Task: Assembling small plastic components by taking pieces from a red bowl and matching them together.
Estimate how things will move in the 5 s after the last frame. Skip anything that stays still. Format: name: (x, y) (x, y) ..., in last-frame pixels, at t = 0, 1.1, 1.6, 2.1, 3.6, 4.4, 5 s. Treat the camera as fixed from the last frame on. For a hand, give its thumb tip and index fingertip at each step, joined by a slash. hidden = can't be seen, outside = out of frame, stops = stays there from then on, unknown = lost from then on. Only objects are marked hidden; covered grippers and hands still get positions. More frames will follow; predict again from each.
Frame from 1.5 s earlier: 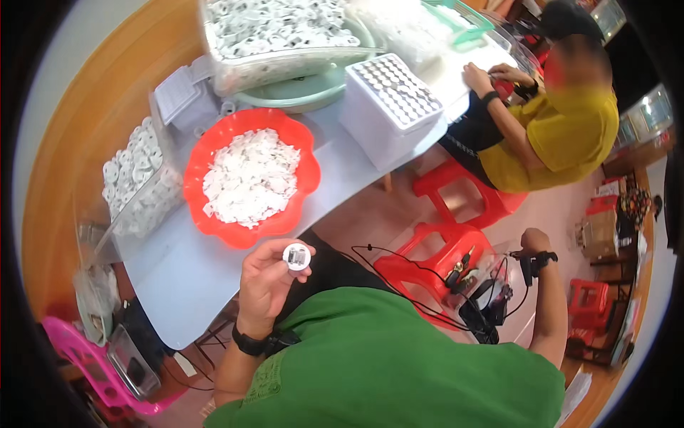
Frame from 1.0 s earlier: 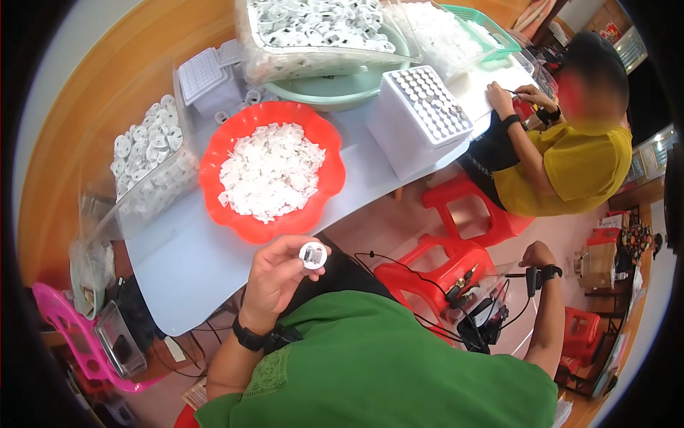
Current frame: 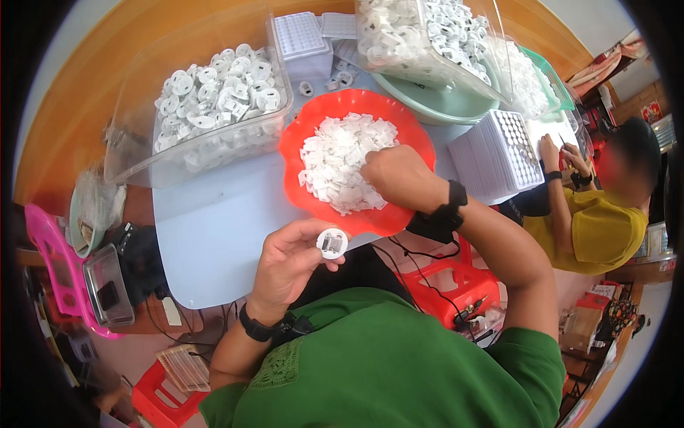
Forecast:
round white plastic housing: (332, 244) (347, 243) (362, 244) (362, 244) (368, 240) (367, 240) (378, 240)
silver button battery: hidden (355, 243) (366, 246) (366, 247) (366, 243) (366, 244) (377, 243)
silver button battery: hidden hidden hidden hidden hidden (525, 159) (479, 198)
left hand: (316, 249)/(331, 228) (337, 254)/(346, 229) (357, 256)/(364, 232) (355, 254)/(362, 230) (358, 245)/(362, 222) (357, 246)/(360, 225) (364, 245)/(371, 223)
right hand: (379, 179)/(381, 180) (374, 242)/(371, 233) (372, 249)/(386, 251) (382, 246)/(385, 244) (537, 188)/(537, 185) (530, 167)/(526, 164) (534, 175)/(536, 171)

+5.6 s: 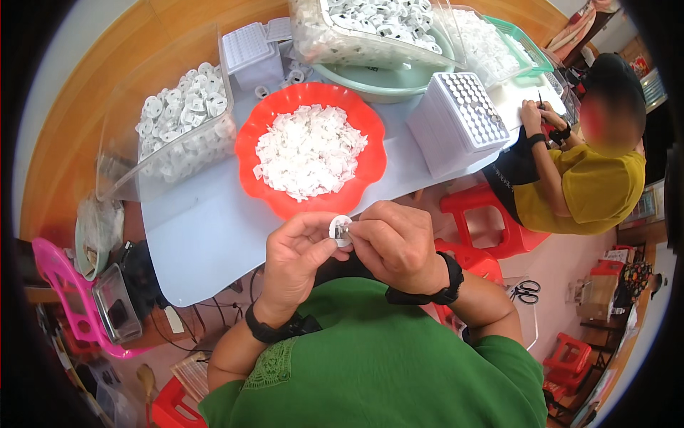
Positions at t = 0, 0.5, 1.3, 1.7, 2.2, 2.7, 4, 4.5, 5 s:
round white plastic housing: (341, 231) (343, 239) (344, 234) (343, 235) (340, 233) (343, 232) (350, 232) (356, 236) (361, 235)
left hand: (333, 241)/(338, 218) (336, 248)/(343, 226) (339, 245)/(346, 224) (338, 242)/(346, 224) (336, 240)/(344, 224) (337, 240)/(345, 222) (344, 240)/(348, 219) (354, 253)/(358, 228) (360, 251)/(361, 230)
right hand: (357, 233)/(368, 235) (358, 242)/(364, 238) (359, 245)/(367, 241) (358, 244)/(363, 238) (354, 235)/(361, 231) (351, 234)/(355, 227) (361, 231)/(366, 226) (366, 247)/(365, 240) (370, 243)/(371, 238)

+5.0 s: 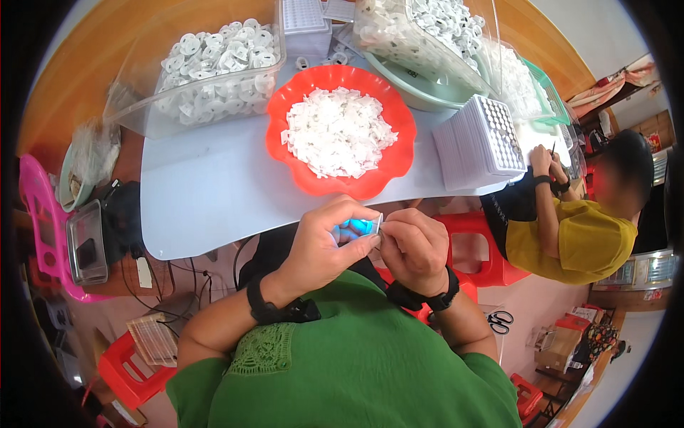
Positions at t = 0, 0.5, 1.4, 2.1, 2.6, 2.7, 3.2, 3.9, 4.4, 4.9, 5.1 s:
round white plastic housing: (377, 225) (347, 220) (287, 192) (318, 196) (328, 198) (330, 199) (330, 200) (334, 203) stops
small flat white plastic cover: hidden hidden hidden (362, 179) (361, 180) (361, 182) (353, 191) (370, 191) (361, 204) (339, 204) (339, 205)
left hand: (372, 240)/(379, 219) (338, 229)/(347, 205) (271, 194)/(287, 176) (302, 202)/(318, 182) (312, 196)/(331, 182) (312, 196)/(330, 182) (313, 203)/(332, 185) (316, 206)/(336, 187) (316, 205)/(335, 186) (321, 209)/(337, 183) (323, 211)/(337, 182)
right hand: (383, 234)/(389, 229) (378, 211)/(384, 207) (364, 160)/(367, 152) (365, 182)/(356, 175) (370, 184)/(356, 179) (371, 182)/(357, 177) (364, 193)/(359, 170) (379, 193)/(376, 183) (372, 210)/(366, 199) (353, 208)/(348, 198) (353, 206)/(347, 198)

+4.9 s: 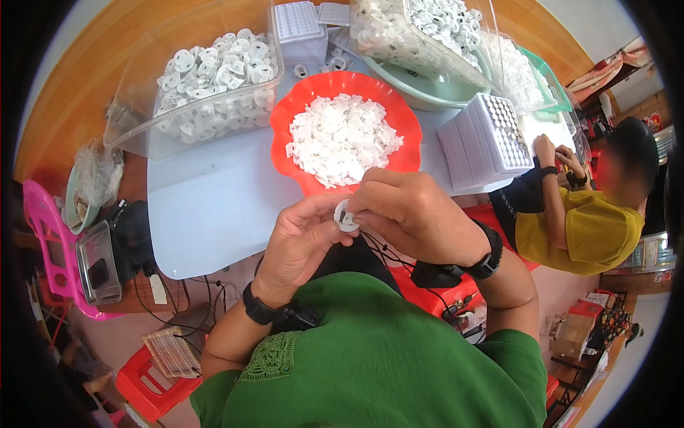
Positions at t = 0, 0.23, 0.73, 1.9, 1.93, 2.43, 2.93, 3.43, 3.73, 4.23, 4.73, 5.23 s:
round white plastic housing: (346, 215) (347, 216) (351, 219) (347, 221) (347, 222) (348, 204) (284, 158) hidden hidden hidden hidden hidden
small flat white plastic cover: (351, 217) (351, 218) (355, 221) hidden hidden (353, 205) (288, 159) hidden hidden hidden hidden hidden
round white plastic housing: hidden hidden hidden hidden hidden hidden hidden hidden hidden hidden (436, 62) (358, 219)
left hand: (333, 222)/(347, 194) (335, 224)/(347, 193) (342, 229)/(352, 197) (340, 222)/(349, 201) (340, 222)/(348, 201) (325, 209)/(340, 184) (278, 155)/(288, 146) (195, 89)/(216, 75) (261, 129)/(283, 121) (266, 164)/(281, 155) (297, 179)/(311, 153) (360, 230)/(365, 187)
right hand: (364, 220)/(359, 211) (364, 217)/(358, 211) (365, 221)/(358, 215) (359, 223)/(364, 218) (358, 223)/(363, 219) (362, 201)/(357, 197) (379, 200)/(374, 195) (452, 141)/(446, 139) (431, 3)/(428, 3) outside (469, 55)/(458, 65) (380, 197)/(367, 212)

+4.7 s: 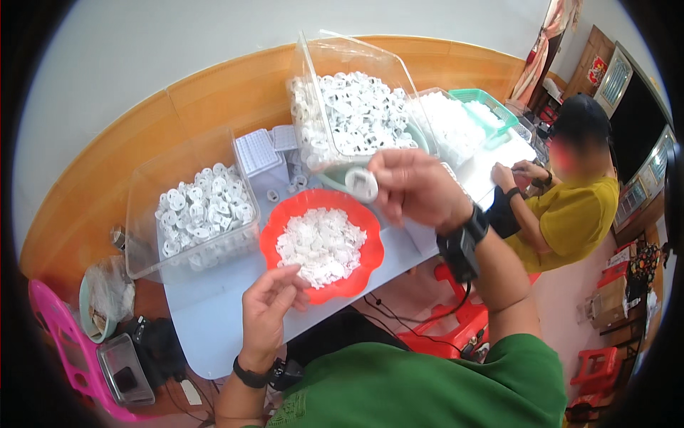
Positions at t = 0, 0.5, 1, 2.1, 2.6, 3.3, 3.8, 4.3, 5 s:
round white plastic housing: (361, 185) (343, 306) (341, 293) (345, 283) (350, 283) (350, 296) (357, 302) (344, 297) (348, 294)
left hand: (293, 287)/(298, 267) (346, 312)/(341, 283) (332, 292)/(336, 281) (338, 285)/(343, 271) (339, 287)/(348, 271) (347, 306)/(349, 286) (354, 309)/(355, 291) (339, 301)/(340, 286) (339, 296)/(345, 283)
right hand: (383, 170)/(378, 180) (354, 286)/(349, 298) (352, 293)/(349, 290) (475, 201)/(474, 199) (483, 206)/(486, 205) (360, 298)/(365, 295) (362, 304)/(370, 296) (479, 191)/(478, 190) (473, 201)/(476, 198)

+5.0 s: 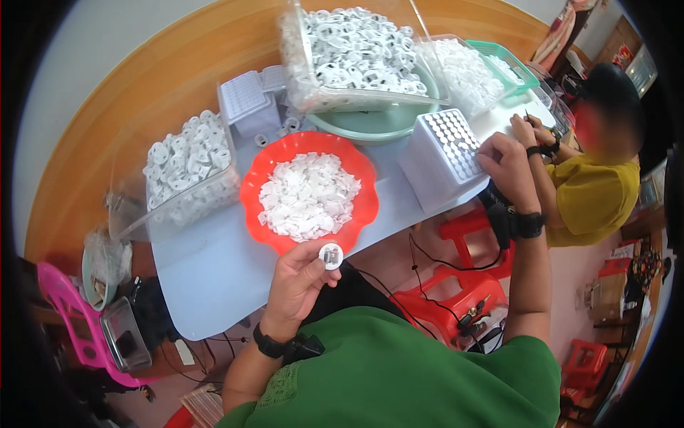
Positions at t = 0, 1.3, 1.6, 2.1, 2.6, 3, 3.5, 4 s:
round white plastic housing: (330, 256) (334, 262) (334, 262) (334, 266) (330, 257) (335, 257) (343, 270) (344, 282)
silver button battery: (477, 154) (339, 262) hidden hidden hidden hidden hidden hidden
left hand: (319, 259)/(328, 243) (331, 271)/(334, 251) (333, 272)/(336, 251) (336, 272)/(340, 253) (332, 263)/(338, 248) (336, 262)/(342, 245) (339, 276)/(346, 258) (342, 294)/(345, 268)
right hand: (482, 158)/(486, 155) (349, 268)/(354, 264) (348, 274)/(351, 269) (348, 277)/(355, 270) (342, 273)/(347, 263) (347, 268)/(352, 257) (348, 278)/(349, 268) (356, 284)/(361, 276)

